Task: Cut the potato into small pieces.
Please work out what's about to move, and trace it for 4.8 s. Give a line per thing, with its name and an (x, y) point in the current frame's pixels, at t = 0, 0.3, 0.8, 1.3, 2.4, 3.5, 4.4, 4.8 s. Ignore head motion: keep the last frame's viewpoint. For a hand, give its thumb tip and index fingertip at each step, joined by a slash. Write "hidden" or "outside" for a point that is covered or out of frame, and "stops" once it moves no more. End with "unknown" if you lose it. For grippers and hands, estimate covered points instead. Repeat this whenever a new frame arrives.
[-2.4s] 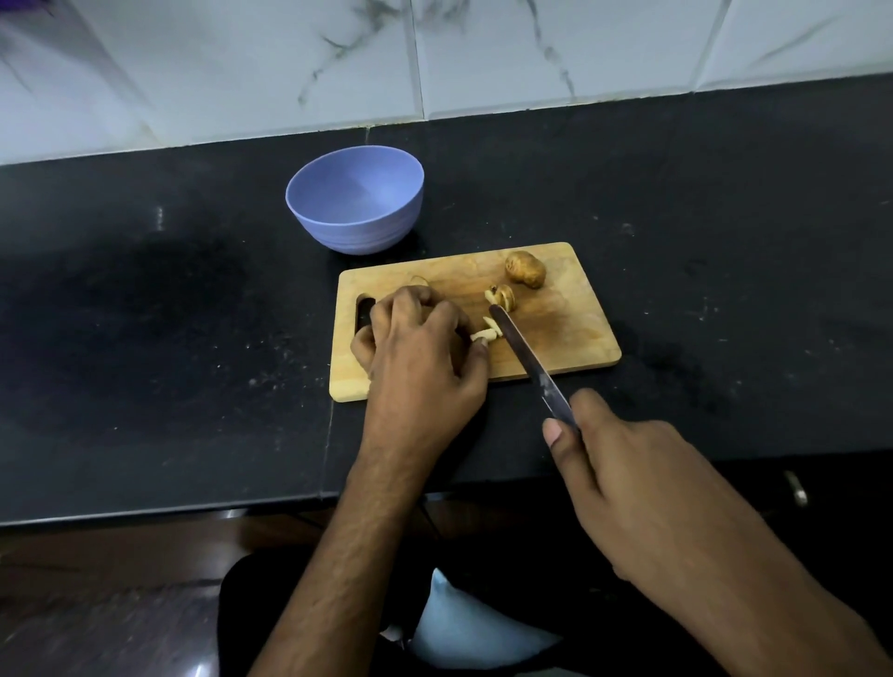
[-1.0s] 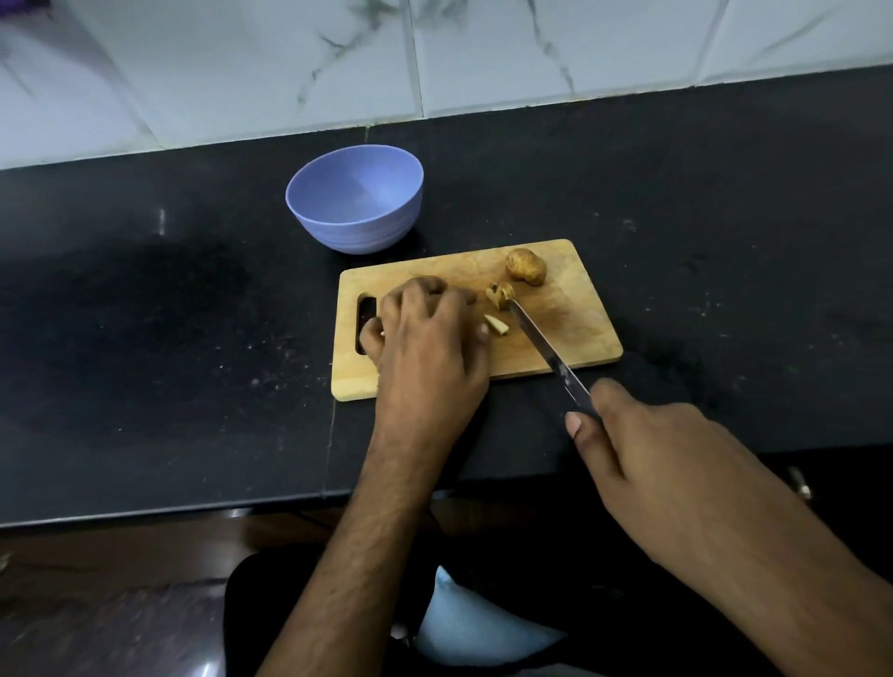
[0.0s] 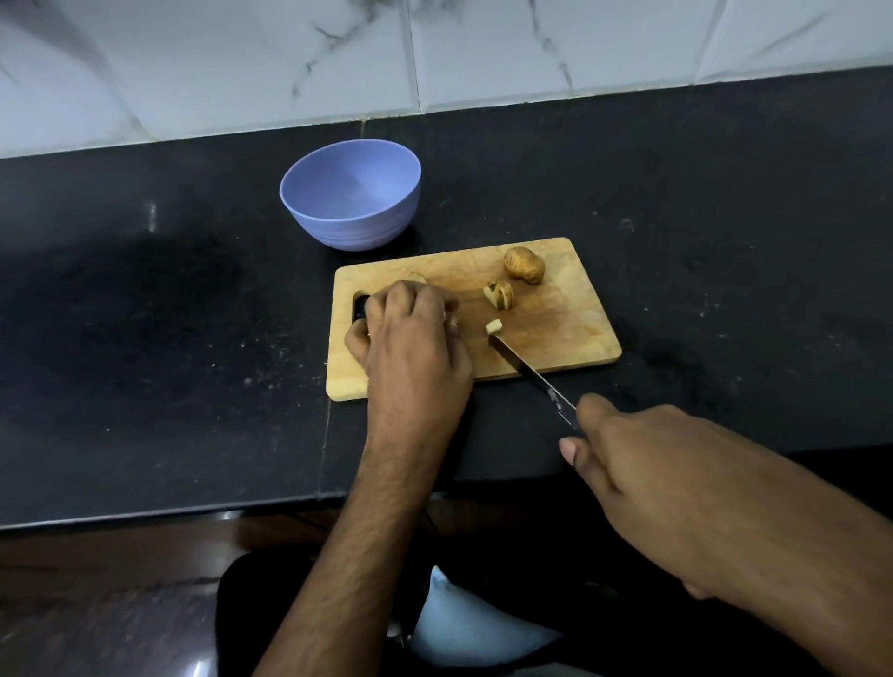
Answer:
steel kitchen knife: (550, 389) (573, 366) (554, 375) (532, 367) (537, 349) (531, 374) (526, 382) (517, 379)
small cut potato pieces: (494, 327) (494, 326) (438, 322) (413, 327) stops
thin potato slice: (414, 276) (414, 276) (414, 276) (415, 284) hidden (486, 334) hidden hidden
left hand: (450, 324)/(452, 311) (505, 330)/(496, 313) (446, 329)/(434, 303) (462, 322)/(447, 306) (493, 312)/(491, 301) (474, 341)/(483, 317) (471, 335)/(470, 325) (465, 346)/(473, 331)
right hand: (554, 418)/(588, 445) (573, 396)/(606, 432) (556, 408)/(588, 436) (531, 394)/(559, 414) (542, 374)/(550, 386) (543, 402)/(558, 425) (535, 414)/(560, 443) (523, 403)/(540, 422)

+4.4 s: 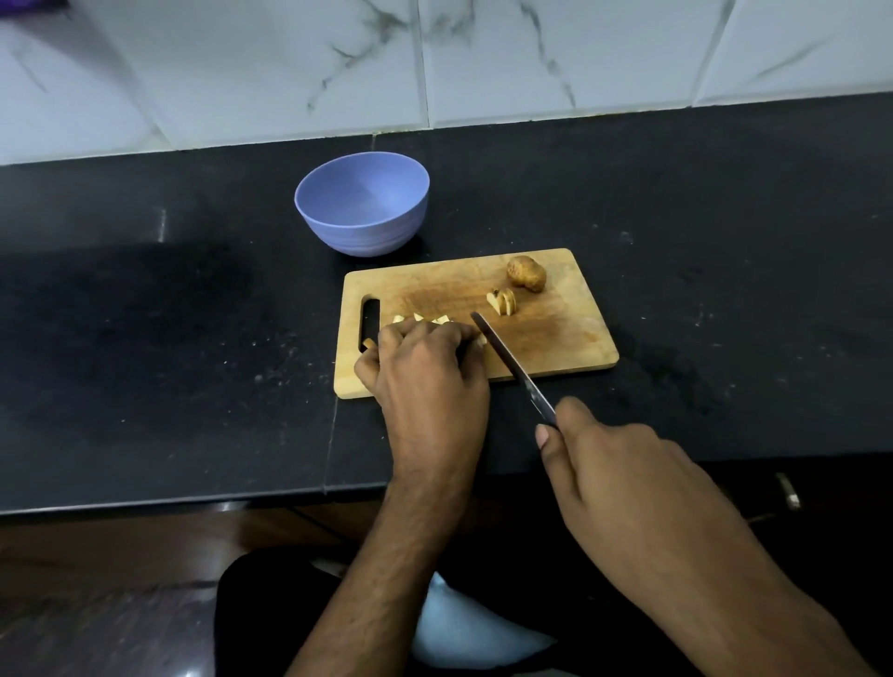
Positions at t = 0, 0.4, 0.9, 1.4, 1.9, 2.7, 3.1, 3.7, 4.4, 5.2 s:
steel kitchen knife: (526, 381) (518, 380) (530, 400) (546, 383) (545, 375) (545, 375) (537, 377) (557, 369) (564, 374) (562, 404)
thin potato slice: hidden hidden (480, 338) (474, 333) (490, 334) (474, 340) (478, 337) (484, 333) (507, 344) (506, 355)
left hand: (474, 338)/(474, 329) (468, 349)/(476, 335) (460, 332)/(464, 328) (466, 340)/(460, 313) (489, 338)/(482, 329) (462, 344)/(481, 322) (505, 358)/(515, 326) (499, 338)/(478, 305) (530, 357)/(515, 348) (516, 363)/(504, 349)
right hand: (534, 412)/(557, 440) (523, 403)/(539, 422) (544, 428)/(561, 453) (559, 411)/(581, 439) (555, 399)/(575, 426) (555, 401)/(576, 432) (536, 390)/(564, 405) (568, 400)/(603, 425) (572, 405)/(606, 432) (568, 430)/(601, 452)

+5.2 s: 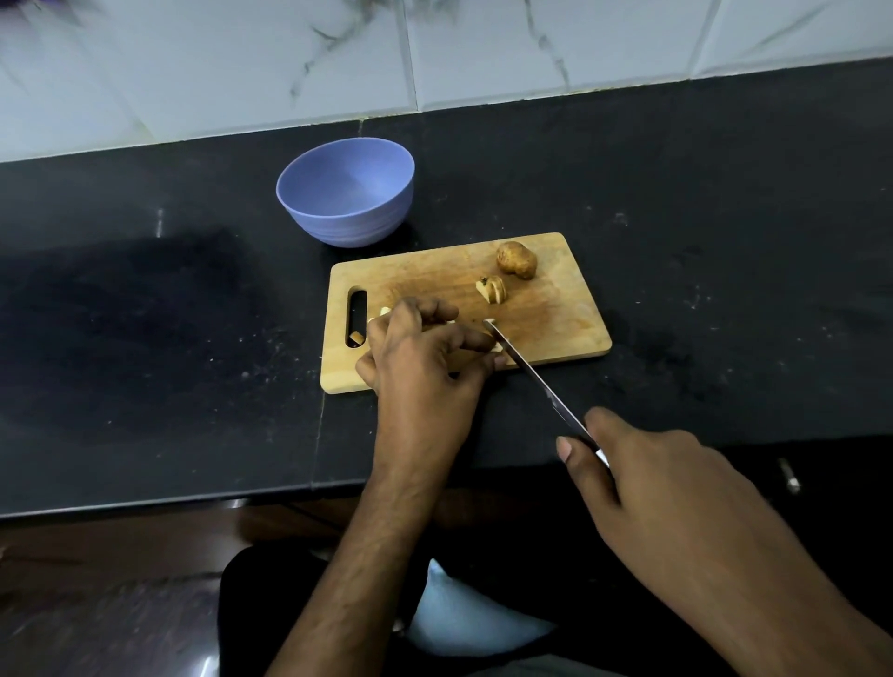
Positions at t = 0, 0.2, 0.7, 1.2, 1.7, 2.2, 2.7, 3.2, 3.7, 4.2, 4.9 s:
steel kitchen knife: (550, 395) (556, 396) (558, 401) (563, 371) (564, 350) (550, 329) (545, 329) (541, 329) (542, 330) (541, 331) (509, 378)
small cut potato pieces: (384, 313) (384, 313) (384, 313) (384, 313) (384, 313) (384, 313) (384, 313) (416, 312) hidden hidden hidden
thin potato slice: (495, 345) (499, 346) (494, 348) (485, 338) (491, 322) (466, 338) (458, 329) (451, 319) (451, 320) (480, 330) (467, 333)
left hand: (506, 352)/(493, 339) (506, 351)/(495, 340) (505, 352)/(494, 342) (511, 338)/(507, 329) (493, 353)/(494, 348) (486, 344)/(483, 308) (491, 336)/(501, 306) (428, 361)/(442, 347) (449, 326)/(455, 299) (484, 327)/(477, 327) (466, 330)/(463, 333)
right hand: (556, 421)/(591, 443) (567, 421)/(602, 448) (573, 430)/(598, 462) (579, 419)/(597, 454) (573, 385)/(591, 413) (558, 361)/(565, 380) (560, 363)/(567, 382) (558, 363)/(562, 376) (558, 360)/(562, 376) (556, 360)/(560, 373) (524, 403)/(544, 431)

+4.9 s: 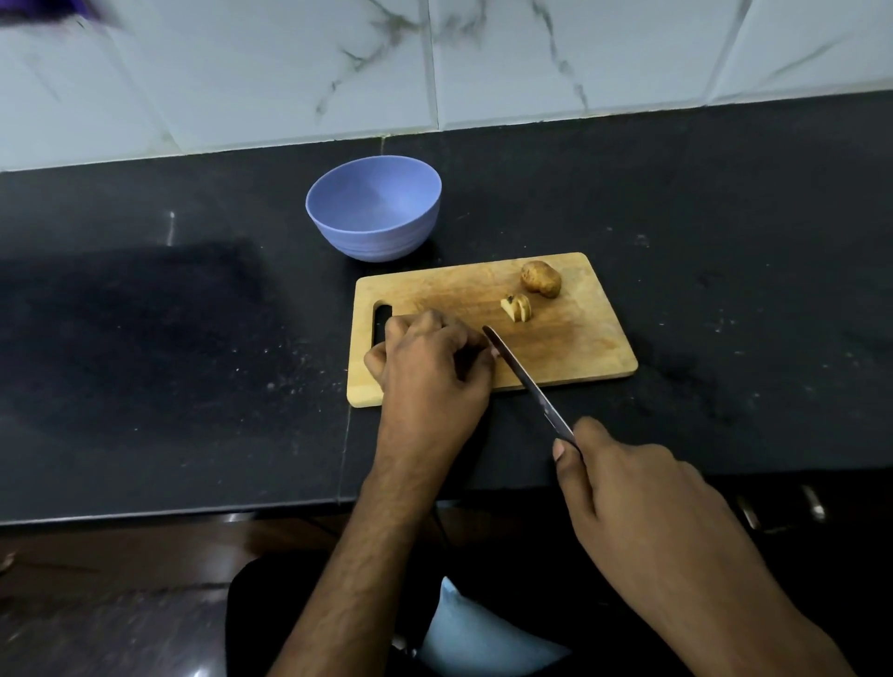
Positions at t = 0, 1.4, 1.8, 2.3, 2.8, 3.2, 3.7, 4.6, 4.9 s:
steel kitchen knife: (540, 398) (572, 376) (576, 342) (575, 342) (575, 342) (575, 342) (573, 344) (553, 373) (566, 392)
small cut potato pieces: hidden (410, 328) (464, 331) (421, 343) stops
potato slice with skin: (509, 307) (509, 307) (509, 307) (512, 303) (507, 306) (511, 330) (507, 336) (506, 336) (500, 339)
left hand: (491, 347)/(489, 350) (505, 348)/(500, 350) (441, 335)/(461, 314) (516, 311)/(501, 280) (507, 306)/(501, 270) (516, 318)/(520, 309) (518, 339)/(509, 323) (513, 336)/(507, 317) (514, 339)/(500, 321)
right hand: (557, 424)/(576, 452) (578, 401)/(601, 432) (578, 372)/(582, 384) (582, 373)/(582, 384) (582, 371)/(585, 388) (582, 372)/(583, 384) (580, 373)/(580, 386) (568, 394)/(584, 431) (587, 417)/(600, 444)

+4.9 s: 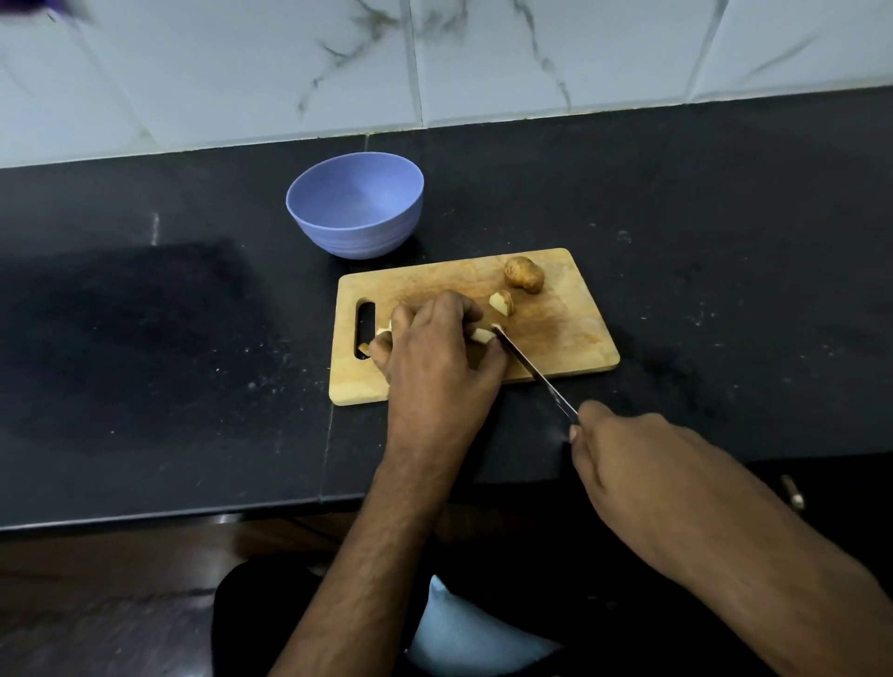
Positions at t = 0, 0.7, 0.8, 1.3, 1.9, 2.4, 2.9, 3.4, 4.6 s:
steel kitchen knife: (548, 387) (526, 380) (526, 381) (521, 381) (526, 385) (550, 372) (556, 344) stops
left hand: (497, 334)/(482, 316) (484, 345)/(470, 335) (484, 344)/(470, 336) (480, 343)/(468, 333) (479, 338)/(469, 334) (486, 335)/(482, 328) (469, 327)/(465, 320) (505, 331)/(503, 315) (507, 303)/(499, 281)
right hand: (569, 411)/(582, 437) (539, 404)/(553, 434) (541, 404)/(556, 434) (536, 403)/(551, 426) (550, 411)/(564, 434) (563, 400)/(583, 432) (566, 372)/(578, 398) stops

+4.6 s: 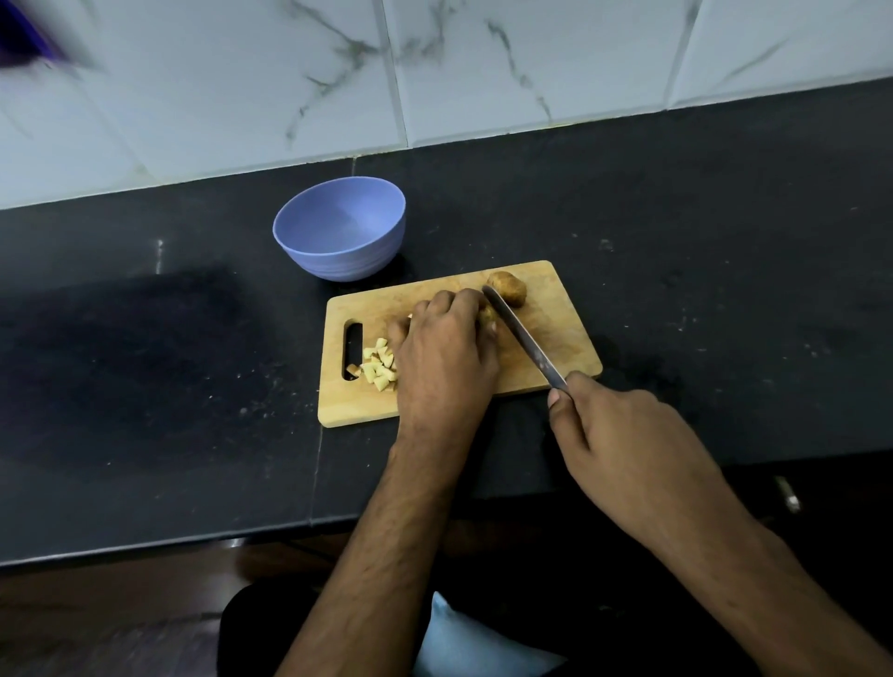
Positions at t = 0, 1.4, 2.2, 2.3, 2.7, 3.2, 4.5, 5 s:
steel kitchen knife: (540, 359) (530, 379) (511, 381) (512, 378) (515, 374) (512, 379) (514, 377) (519, 374)
half-round potato slice: (486, 315) (472, 351) (468, 348) (470, 346) (467, 345) (468, 345) (463, 345) (474, 345)
left hand: (489, 319)/(481, 297) (477, 357)/(463, 335) (471, 350)/(463, 326) (470, 349)/(462, 330) (451, 350)/(456, 324) (474, 347)/(462, 328) (448, 352)/(457, 318) (472, 354)/(468, 324)
right hand: (549, 386)/(561, 409) (542, 405)/(556, 432) (524, 402)/(536, 432) (524, 399)/(536, 428) (529, 400)/(536, 422) (528, 402)/(532, 424) (532, 401)/(536, 423) (533, 400)/(540, 428)

